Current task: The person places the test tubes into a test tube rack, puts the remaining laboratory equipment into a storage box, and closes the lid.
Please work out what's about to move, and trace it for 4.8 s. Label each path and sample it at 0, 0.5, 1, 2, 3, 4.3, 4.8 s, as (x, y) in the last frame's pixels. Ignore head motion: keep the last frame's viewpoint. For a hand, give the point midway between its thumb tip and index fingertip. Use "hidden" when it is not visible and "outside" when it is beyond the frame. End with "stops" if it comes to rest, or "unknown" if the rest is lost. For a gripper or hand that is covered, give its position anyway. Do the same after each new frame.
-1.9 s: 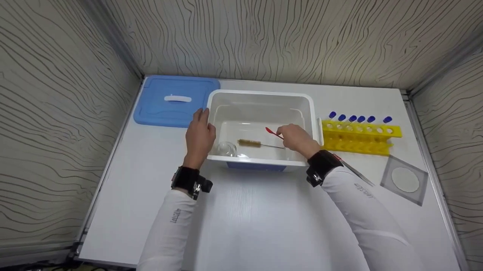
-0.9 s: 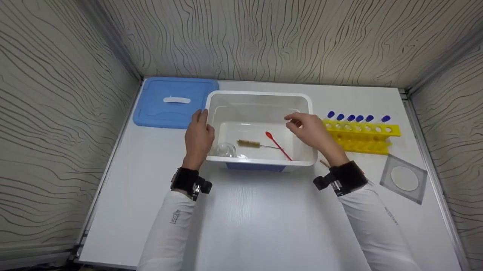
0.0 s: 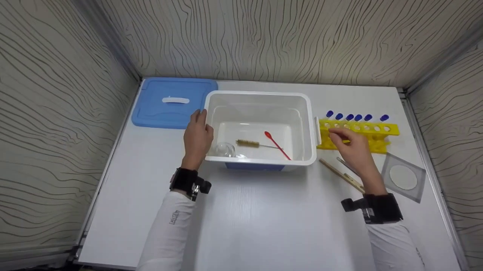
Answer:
wooden test tube clamp: (340, 175) (340, 175) (340, 175) (336, 171) (344, 164) (353, 133) (321, 126)
right hand: (335, 139) (341, 158) (344, 175) (351, 186) (351, 176) (350, 142) (328, 133)

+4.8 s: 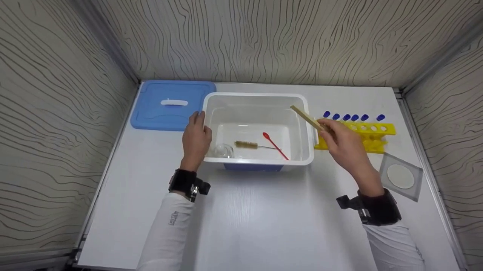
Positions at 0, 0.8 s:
wooden test tube clamp: (309, 120) (285, 113)
right hand: (324, 133) (298, 126)

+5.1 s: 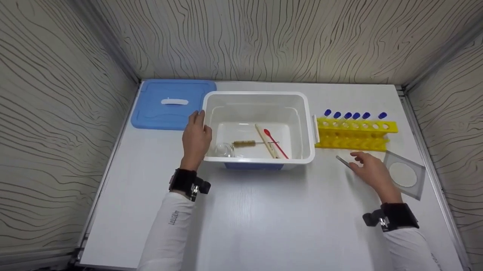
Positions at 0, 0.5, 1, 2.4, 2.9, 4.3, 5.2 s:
metal tweezers: (345, 163) (349, 166) (347, 164) (345, 152) (340, 139) (286, 122) (274, 143)
right hand: (355, 165) (357, 176) (357, 175) (353, 161) (346, 149) (293, 132) (284, 152)

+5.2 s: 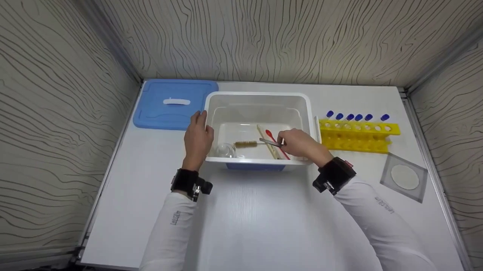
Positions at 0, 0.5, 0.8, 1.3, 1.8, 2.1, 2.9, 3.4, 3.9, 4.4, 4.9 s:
metal tweezers: (275, 144) (276, 147) (277, 151) (264, 157) (258, 156) stops
square wire gauze with white center: (405, 178) (405, 178) (405, 178) (405, 178) (405, 178) (405, 178) (405, 178) (405, 178) (405, 177) (404, 179) (387, 182)
right hand: (286, 153) (288, 157) (290, 159) (286, 156) (281, 146) (294, 140) (375, 125) (402, 147) (397, 169) (389, 179) (372, 184)

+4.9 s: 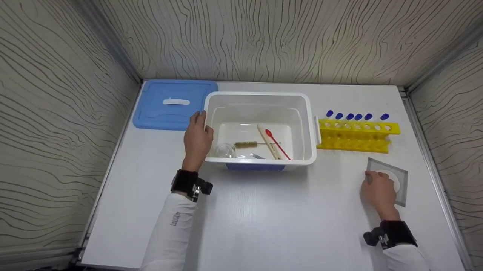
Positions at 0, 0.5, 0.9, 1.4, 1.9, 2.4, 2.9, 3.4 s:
square wire gauze with white center: (387, 181) (357, 178) (348, 177) (349, 177) (348, 179) (348, 180) (347, 182) (348, 169)
right hand: (372, 184) (343, 183) (342, 173) (347, 173) (348, 176) (348, 177) (355, 177) (360, 167)

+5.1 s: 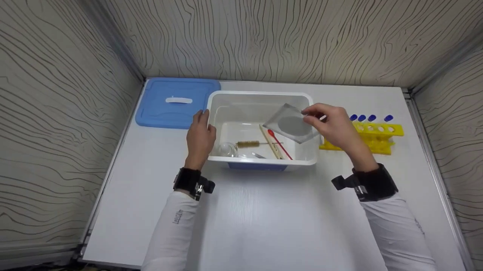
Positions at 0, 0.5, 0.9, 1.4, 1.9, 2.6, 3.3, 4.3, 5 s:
square wire gauze with white center: (293, 124) (287, 138) (283, 145) (281, 147) (280, 148) stops
left hand: (215, 124) (215, 124) (215, 123) (215, 124) (215, 123) (215, 124) (215, 124) (213, 123) (197, 131)
right hand: (309, 123) (293, 134) (291, 141) (287, 141) (287, 141) (294, 140) (306, 134) stops

